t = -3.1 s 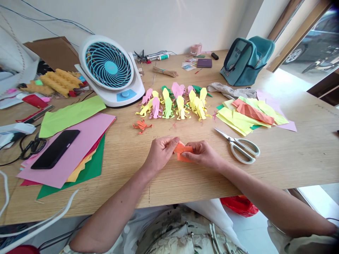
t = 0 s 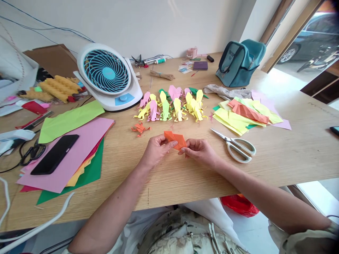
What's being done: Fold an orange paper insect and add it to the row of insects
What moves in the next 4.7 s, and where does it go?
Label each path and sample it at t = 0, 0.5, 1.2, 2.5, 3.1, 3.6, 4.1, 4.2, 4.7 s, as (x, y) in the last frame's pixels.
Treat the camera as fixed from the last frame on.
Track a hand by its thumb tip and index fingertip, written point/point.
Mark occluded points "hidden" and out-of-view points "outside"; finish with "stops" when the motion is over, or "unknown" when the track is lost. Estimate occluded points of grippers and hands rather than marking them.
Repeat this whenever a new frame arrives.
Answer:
partly folded orange paper: (176, 140) (176, 142) (177, 145) (178, 142) (175, 144) (180, 145) (183, 143) (183, 143) (177, 140)
left hand: (179, 142)/(177, 139) (180, 145)/(176, 144) (177, 145)/(178, 138) (176, 140)/(173, 132) (176, 138)/(172, 132) (180, 142)/(177, 134) (181, 147)/(181, 138) (181, 148)/(182, 138) (173, 139)/(171, 134)
right hand: (179, 152)/(183, 152) (184, 144)/(185, 143) (190, 138)/(187, 136) (187, 138)/(185, 138) (181, 149)/(181, 144) (181, 149)/(180, 140) (183, 143)/(183, 137) stops

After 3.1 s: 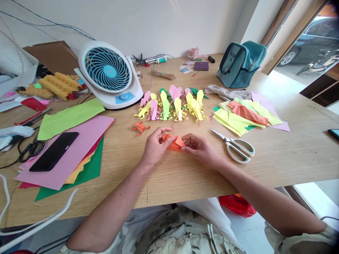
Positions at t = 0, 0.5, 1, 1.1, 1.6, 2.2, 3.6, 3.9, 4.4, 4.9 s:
partly folded orange paper: (175, 143) (180, 144) (182, 143) (183, 143) (177, 140) (177, 137) (180, 139) (182, 141) (185, 148) (187, 147)
left hand: (176, 138)/(172, 131) (180, 141)/(177, 133) (181, 147)/(181, 137) (181, 147)/(182, 137) (173, 138)/(172, 133) (173, 143)/(176, 136) (180, 144)/(175, 135) (178, 142)/(178, 139) (180, 143)/(175, 139) (180, 145)/(179, 142)
right hand: (181, 149)/(181, 143) (181, 149)/(180, 139) (183, 143)/(183, 136) (184, 143)/(184, 137) (184, 145)/(185, 136) (183, 146)/(182, 143) (191, 143)/(187, 137) (187, 145)/(185, 135) (186, 141)/(184, 141) (184, 141)/(189, 143)

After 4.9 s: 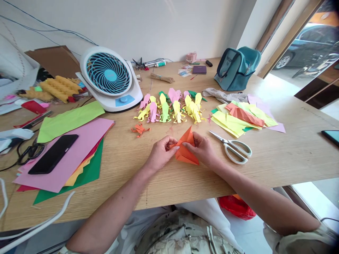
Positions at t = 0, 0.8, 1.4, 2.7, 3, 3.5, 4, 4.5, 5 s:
partly folded orange paper: (186, 148) (175, 155) (175, 164) (186, 163) (183, 173) (184, 172) (179, 170) (191, 159) (190, 159)
left hand: (178, 147)/(177, 144) (174, 143)/(174, 140) (177, 151)/(180, 149) (183, 167)/(179, 171) (185, 168)/(184, 169) (195, 171)/(191, 162) (182, 162)/(183, 161) (186, 159)/(186, 156) (190, 159)/(192, 158)
right hand: (183, 143)/(187, 145) (197, 139)/(188, 134) (189, 163)/(178, 164) (189, 157)/(191, 159) (188, 156)/(189, 155) (196, 179)/(194, 172) (194, 174)/(192, 162) (197, 164)/(200, 151) (199, 165)/(198, 161)

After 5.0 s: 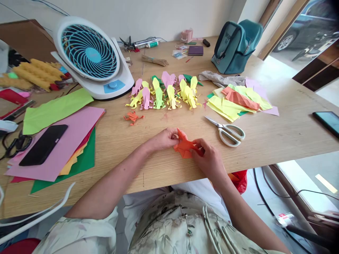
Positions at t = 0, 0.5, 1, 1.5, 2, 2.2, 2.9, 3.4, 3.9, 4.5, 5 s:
partly folded orange paper: (184, 145) (185, 146) (184, 146) (185, 145) (184, 146) (183, 146) (179, 148) (179, 148) (180, 146) (181, 151) (179, 153)
left hand: (184, 144)/(187, 143) (184, 142)/(188, 144) (183, 138)/(189, 139) (186, 137)/(182, 140) (184, 133)/(181, 140) (184, 133)/(184, 139) (186, 131)/(187, 136) (190, 134)/(190, 135) (187, 129)/(187, 132) (186, 134)/(184, 129) (187, 137)/(185, 135)
right hand: (193, 150)/(192, 146) (196, 151)/(190, 147) (193, 153)/(184, 148) (193, 151)/(190, 146) (193, 152)/(188, 141) (193, 153)/(185, 139) (189, 155)/(177, 143) (186, 156)/(179, 149) (187, 156)/(183, 143) (191, 130)/(186, 127) (186, 136)/(185, 135)

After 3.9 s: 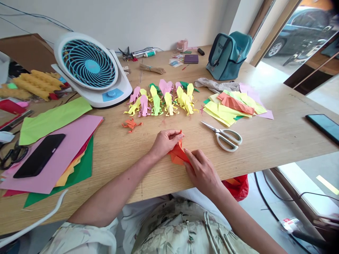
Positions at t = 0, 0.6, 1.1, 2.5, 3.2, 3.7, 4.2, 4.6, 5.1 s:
partly folded orange paper: (179, 153) (179, 158) (177, 160) (180, 159) (180, 153) (178, 156) (181, 159) (179, 157) (177, 157)
left hand: (185, 136)/(185, 138) (184, 141)/(181, 136) (185, 143)/(183, 142) (180, 162)/(181, 152) (180, 160)/(180, 148) (179, 160)/(181, 150) (179, 165)/(183, 152) (181, 174)/(183, 175) (178, 178)/(188, 171)
right hand: (186, 163)/(181, 150) (189, 136)/(183, 133) (184, 143)/(183, 141) (189, 144)/(186, 145) (186, 143)/(185, 143) (182, 141)/(181, 142) (184, 143)/(184, 143) (184, 144)/(184, 144) (180, 143)/(180, 143)

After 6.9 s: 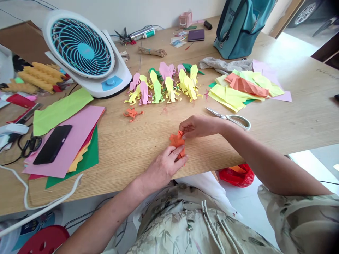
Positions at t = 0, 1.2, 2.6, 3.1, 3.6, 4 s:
left hand: (178, 163)/(186, 157) (179, 162)/(185, 156) (179, 153)/(181, 149) (179, 153)/(181, 150) (177, 152)/(181, 149) (175, 152)/(181, 147)
right hand: (183, 139)/(183, 138) (182, 149)/(175, 144) (184, 154)/(182, 154) (185, 158)/(181, 158) (184, 158)/(183, 161) (186, 162)/(183, 164)

